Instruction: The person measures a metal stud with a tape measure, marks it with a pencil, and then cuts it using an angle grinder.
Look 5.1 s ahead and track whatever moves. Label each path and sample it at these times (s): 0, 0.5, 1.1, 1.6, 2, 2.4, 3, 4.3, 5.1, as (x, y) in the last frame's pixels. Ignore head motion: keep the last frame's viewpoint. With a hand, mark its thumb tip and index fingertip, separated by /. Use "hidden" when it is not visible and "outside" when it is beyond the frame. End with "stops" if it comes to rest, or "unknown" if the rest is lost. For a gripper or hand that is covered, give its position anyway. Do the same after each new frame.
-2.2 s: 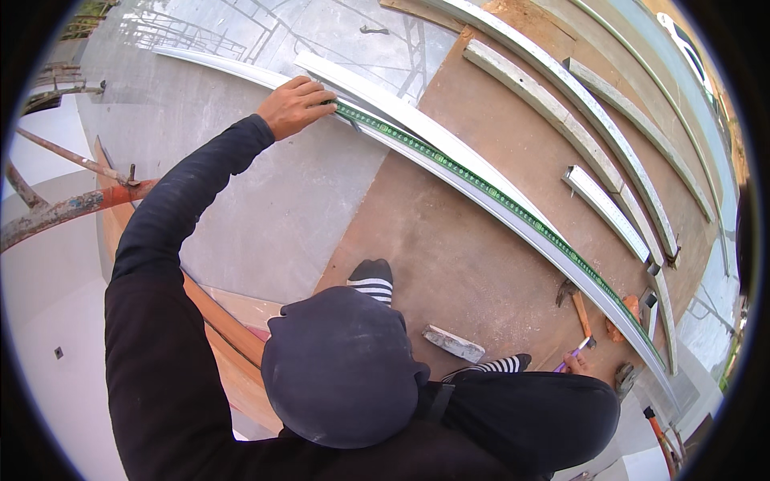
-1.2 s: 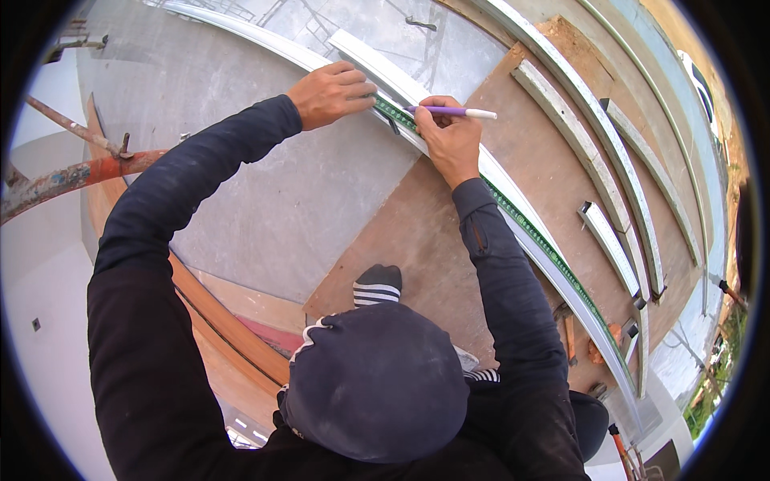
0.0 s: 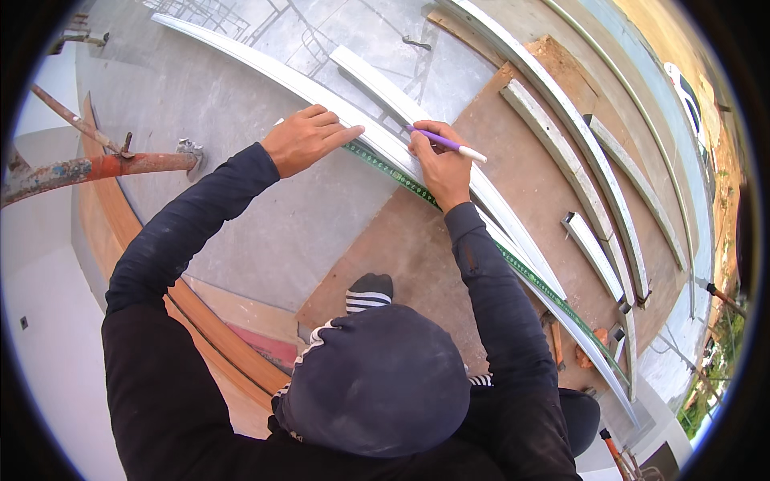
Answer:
tape measure with green blade: (355, 149) (344, 160) (345, 159) (344, 158) (344, 158) (340, 159) (348, 156) (420, 198) (496, 222)
purple marking pencil: (446, 143) (432, 162) (422, 167) (416, 176) (414, 175) (415, 168) (493, 133) (541, 224) (538, 220)
long silver metal stud: (391, 147) (382, 148) (376, 145) (375, 144) (374, 145) (369, 144) (373, 139) (623, 420) (623, 420)
left hand: (332, 140)/(360, 125) (319, 153)/(356, 134) (319, 151)/(358, 134) (319, 149)/(357, 134) (317, 150)/(355, 134) (316, 152)/(352, 136) (327, 148)/(361, 137) (332, 165)/(407, 129) (515, 176)/(516, 186)
right hand: (417, 135)/(415, 130) (405, 148)/(407, 142) (396, 150)/(399, 147) (387, 165)/(389, 160) (385, 166)/(387, 162) (389, 155)/(391, 153) (463, 131)/(464, 130) (579, 271)/(573, 275) (559, 173)/(567, 158)

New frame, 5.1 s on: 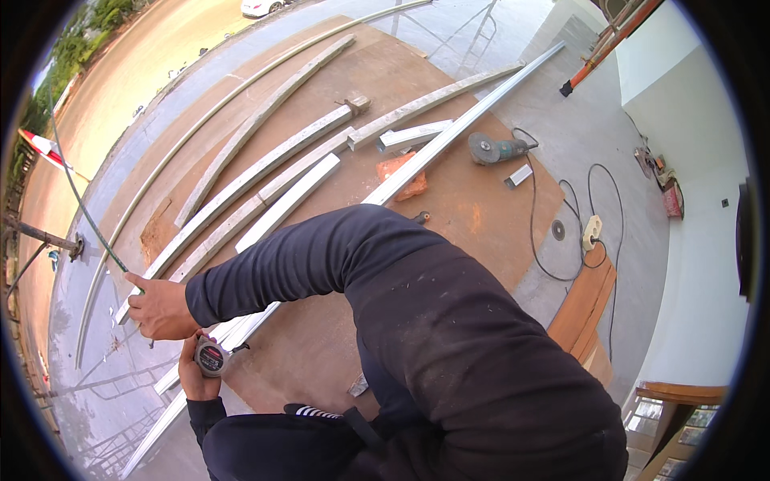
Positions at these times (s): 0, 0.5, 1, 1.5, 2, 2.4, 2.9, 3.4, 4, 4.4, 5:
tape measure with green blade: (211, 357) (173, 368) (223, 370) (265, 343) (279, 309) (229, 324) (256, 278) (168, 357) (166, 385) (168, 381) (204, 371)
left hand: (187, 338)/(196, 334) (191, 366)/(196, 353) (215, 340)/(217, 332) (195, 292)/(203, 289) (214, 282)/(223, 278) (172, 278)/(180, 272) (171, 304)/(176, 298) (122, 366)/(125, 362) (133, 444)/(133, 441) (138, 440)/(139, 438) (161, 427)/(167, 428)
right hand: (163, 332)/(157, 324) (219, 399)/(194, 372) (241, 364)/(225, 344) (316, 305)/(283, 301) (335, 280)/(299, 266) (300, 275)/(249, 264) (297, 278)/(258, 266) (206, 329)/(180, 323) (168, 398)/(151, 397) (169, 399)/(152, 396) (210, 375)/(192, 376)

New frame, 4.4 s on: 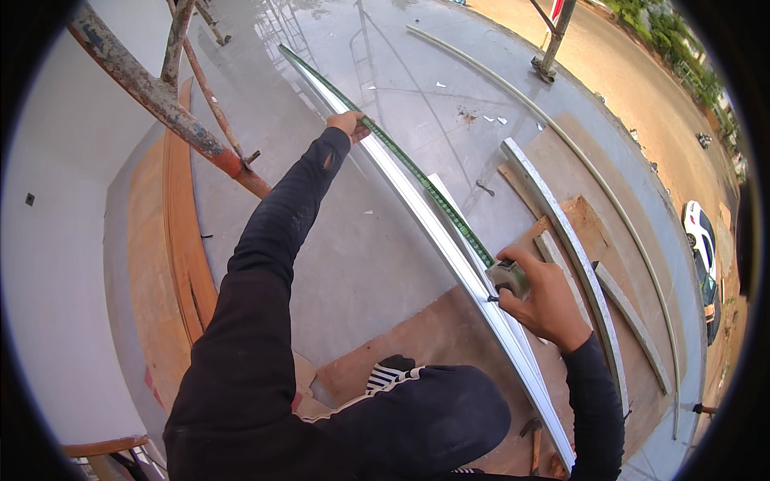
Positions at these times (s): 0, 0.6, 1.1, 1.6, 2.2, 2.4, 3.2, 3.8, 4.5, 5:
tape measure with green blade: (509, 278) (493, 292) (492, 294) (494, 293) (512, 264) (503, 225) (605, 406) (604, 444) stops
long silver metal stud: (451, 255) (451, 255) (451, 255) (451, 255) (451, 255) (451, 255) (451, 255) (451, 255) (558, 410) (517, 368)
left hand: (355, 111)/(358, 113) (371, 153)/(367, 158) (373, 155)/(368, 161) (371, 154)/(370, 159) (373, 114)/(372, 119) (382, 94)/(381, 99) (530, 305)/(521, 307) (596, 349)/(594, 334) (508, 337)/(527, 326) (422, 227)/(444, 222)
right hand: (504, 291)/(502, 255) (477, 301)/(476, 273) (476, 299)/(475, 271) (475, 299)/(475, 272) (485, 263)/(496, 239) (482, 224)/(492, 206) (537, 338)/(547, 324) (560, 357)/(561, 353) (572, 458)/(584, 461) (543, 424)/(556, 421)

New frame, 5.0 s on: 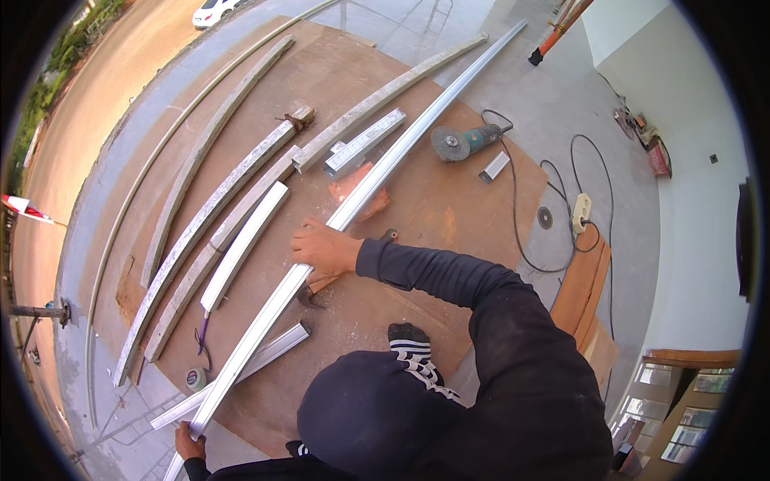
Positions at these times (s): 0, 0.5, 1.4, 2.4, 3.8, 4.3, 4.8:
long silver metal stud: (295, 277) (280, 293) (280, 304) (317, 234) (277, 284) stops
teal angle grinder: (464, 142) (464, 142) (464, 142) (464, 142) (436, 172) stops
short silver metal stud piece: (366, 142) (366, 142) (366, 142) (366, 142) (366, 142) (345, 120) (342, 128)
left hand: (201, 441)/(188, 428) (230, 403)/(204, 376) (208, 433)/(194, 421) (242, 364)/(231, 351) (342, 170)/(328, 157) (317, 144)/(314, 126) (326, 154)/(312, 147)
right hand: (309, 281)/(301, 264) (257, 356)/(249, 339) (350, 293)/(350, 285) (475, 174)/(474, 166) (451, 197)/(460, 180) stops

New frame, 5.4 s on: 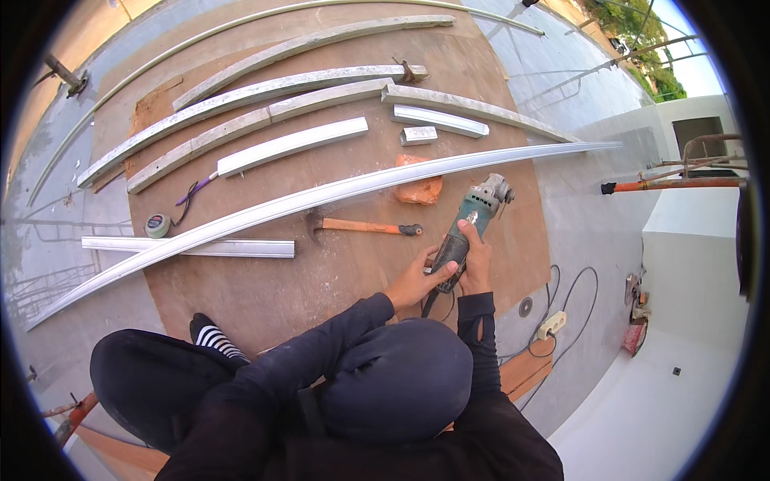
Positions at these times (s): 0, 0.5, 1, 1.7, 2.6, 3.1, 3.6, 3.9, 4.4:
teal angle grinder: (473, 220) (467, 220) (440, 230) (451, 231) (461, 219) (469, 197) (451, 187) stops
left hand: (449, 264)/(439, 252) (445, 293)/(438, 246) (405, 301)/(414, 252) (416, 298)/(421, 251) (428, 290)/(418, 245) (325, 219)/(315, 188) (315, 210)/(306, 195) stops
right hand: (460, 221)/(455, 226) (452, 233)/(446, 221) (474, 235)/(429, 212) (480, 239)/(438, 219) (438, 225)/(439, 225) (453, 231)/(468, 217) (443, 221)/(462, 198) unknown

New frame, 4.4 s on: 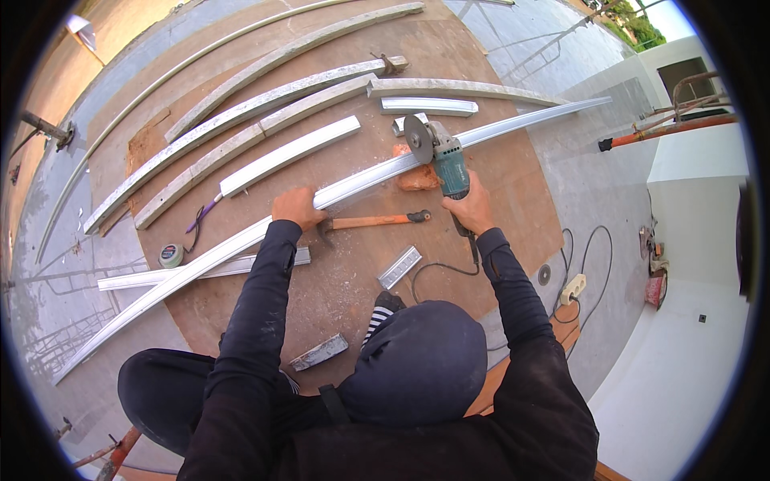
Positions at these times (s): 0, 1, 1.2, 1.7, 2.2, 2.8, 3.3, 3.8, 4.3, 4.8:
long silver metal stud: (325, 196) (323, 197) (325, 196) (327, 196) (325, 196) (324, 197) (324, 196) (322, 189) (326, 189) (333, 183)
teal angle grinder: (448, 165) (446, 167) (451, 171) (454, 184) (454, 187) (450, 179) (447, 179) (450, 187) (450, 187) (460, 211)
left hand: (321, 214)/(310, 200) (321, 214)/(310, 199) (322, 214)/(311, 199) (321, 214)/(310, 200) (321, 214)/(311, 199) (322, 214)/(310, 200) (321, 215)/(309, 200) (320, 216)/(308, 206) (321, 212)/(307, 210) (329, 199)/(314, 190)
right hand: (446, 198)/(460, 172) (444, 201)/(459, 176) (447, 204)/(461, 180) (452, 218)/(466, 194) (452, 223)/(466, 199) (446, 213)/(463, 190) (445, 213)/(461, 190) (449, 220)/(463, 197) (447, 220)/(462, 198) (454, 244)/(468, 223)

